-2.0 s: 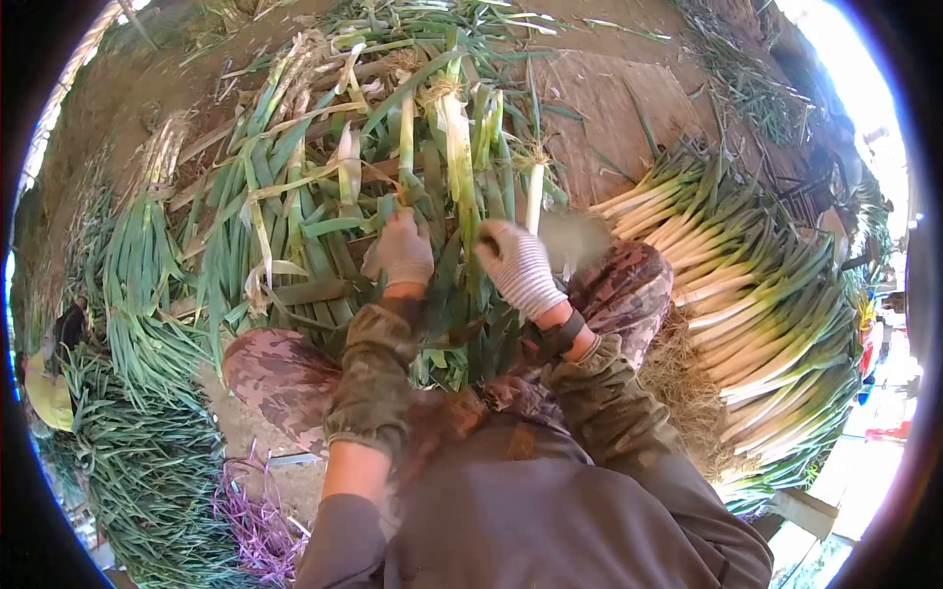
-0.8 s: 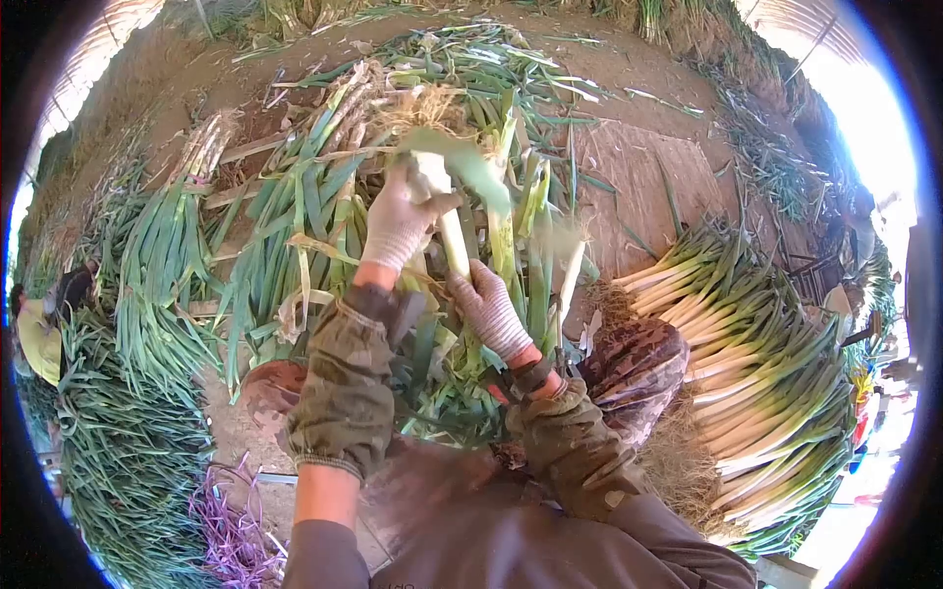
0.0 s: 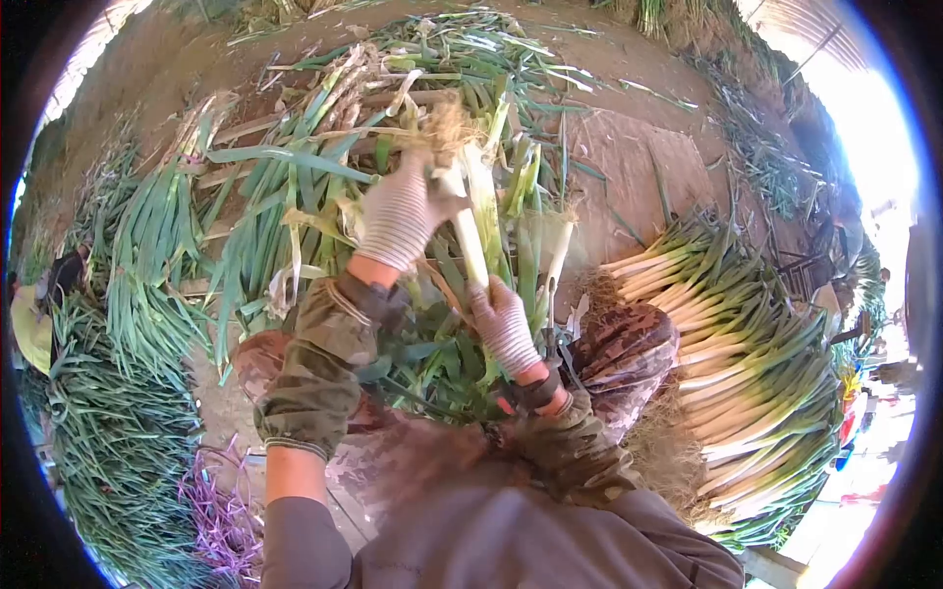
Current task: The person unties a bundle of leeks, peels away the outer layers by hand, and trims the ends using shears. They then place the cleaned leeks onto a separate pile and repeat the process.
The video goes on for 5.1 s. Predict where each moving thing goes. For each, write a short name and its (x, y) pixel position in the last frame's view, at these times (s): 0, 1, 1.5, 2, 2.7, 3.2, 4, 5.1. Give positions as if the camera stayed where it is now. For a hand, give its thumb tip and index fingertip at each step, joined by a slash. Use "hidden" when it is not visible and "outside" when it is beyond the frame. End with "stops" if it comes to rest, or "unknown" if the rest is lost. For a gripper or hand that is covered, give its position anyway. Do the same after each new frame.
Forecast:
leek with long white stalk and roots: (474, 265) (535, 293) (521, 277) (558, 290) (525, 285) (527, 294) (483, 317) (548, 220)
thick leek with roots: (491, 236) (495, 214) (496, 245) (513, 266) (485, 276) (489, 287) (451, 313) (510, 220)
left hand: (471, 195)/(432, 177) (505, 230)/(500, 224) (505, 262)/(497, 242) (507, 257)/(508, 261) (402, 144)/(402, 135) (407, 223)/(392, 172) (421, 228)/(415, 221) (535, 154)/(536, 142)
right hand: (471, 286)/(474, 298) (507, 309)/(510, 308) (491, 289)/(498, 279) (517, 295)/(513, 282) (483, 298)/(489, 299) (487, 307)/(495, 313) (455, 338)/(477, 328) (514, 222)/(508, 204)

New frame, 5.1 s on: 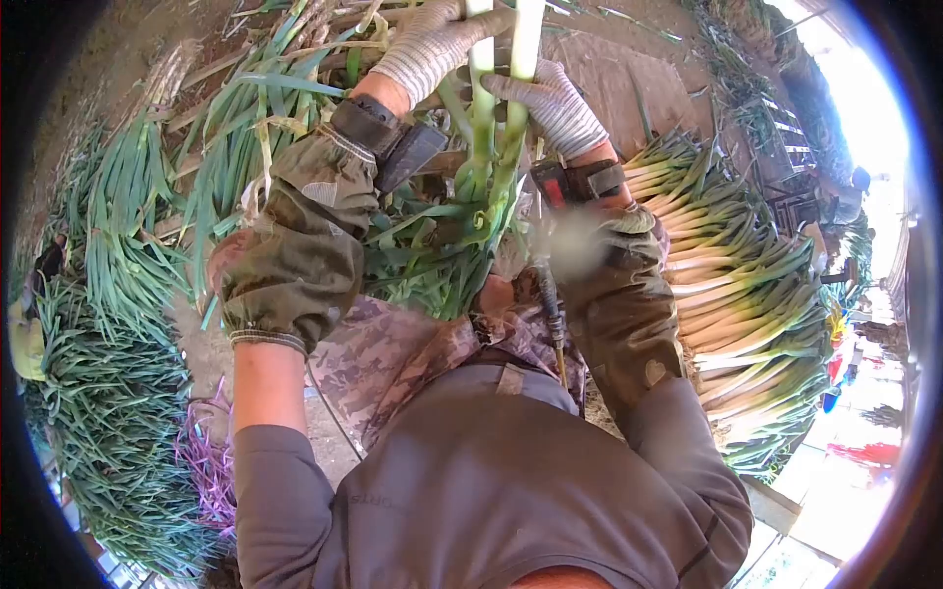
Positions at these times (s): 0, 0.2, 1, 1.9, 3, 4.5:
leek with long white stalk and roots: (520, 81) (530, 84) (632, 47) (562, 131) (736, 469) hidden
thick leek with roots: (482, 85) (499, 88) (604, 32) (560, 120) (737, 460) hidden
left hand: (504, 20)/(505, 16) (531, 72)/(518, 35) (408, 219)/(406, 219) (516, 191)/(529, 156) (409, 131)/(378, 108) (431, 236)/(444, 204)
right hand: (486, 84)/(480, 72) (498, 75)/(494, 68) (639, 0)/(626, 6) (678, 166)/(690, 105) (719, 443)/(712, 453) (559, 148)/(564, 155)

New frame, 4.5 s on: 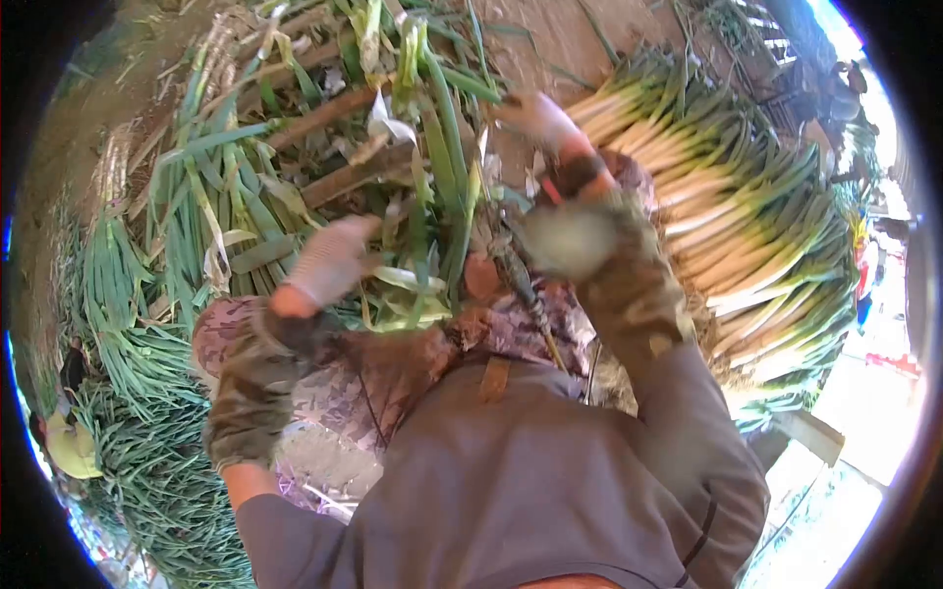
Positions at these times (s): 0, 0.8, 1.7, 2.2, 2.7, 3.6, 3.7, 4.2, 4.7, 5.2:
thin leek: (469, 214) (469, 214) (403, 55) (472, 121) (440, 124) (585, 93) (729, 106) (626, 109) (611, 101) (768, 350)
left hand: (373, 259)/(378, 220) (306, 251)/(309, 237) (277, 167)/(285, 155) (416, 218)/(414, 206) (426, 187)/(422, 176) (319, 152)/(314, 146) (317, 175)/(311, 175) (519, 227)/(514, 222) (530, 280)/(527, 271) (377, 270)/(373, 273)
right hand: (491, 114)/(504, 117) (444, 185)/(449, 179) (418, 77)/(408, 46) (456, 137)/(457, 95) (428, 110)/(444, 107) (531, 61)/(516, 43) (696, 63)/(686, 52) (653, 81)/(633, 74) (601, 121)/(585, 116) (769, 334)/(768, 338)

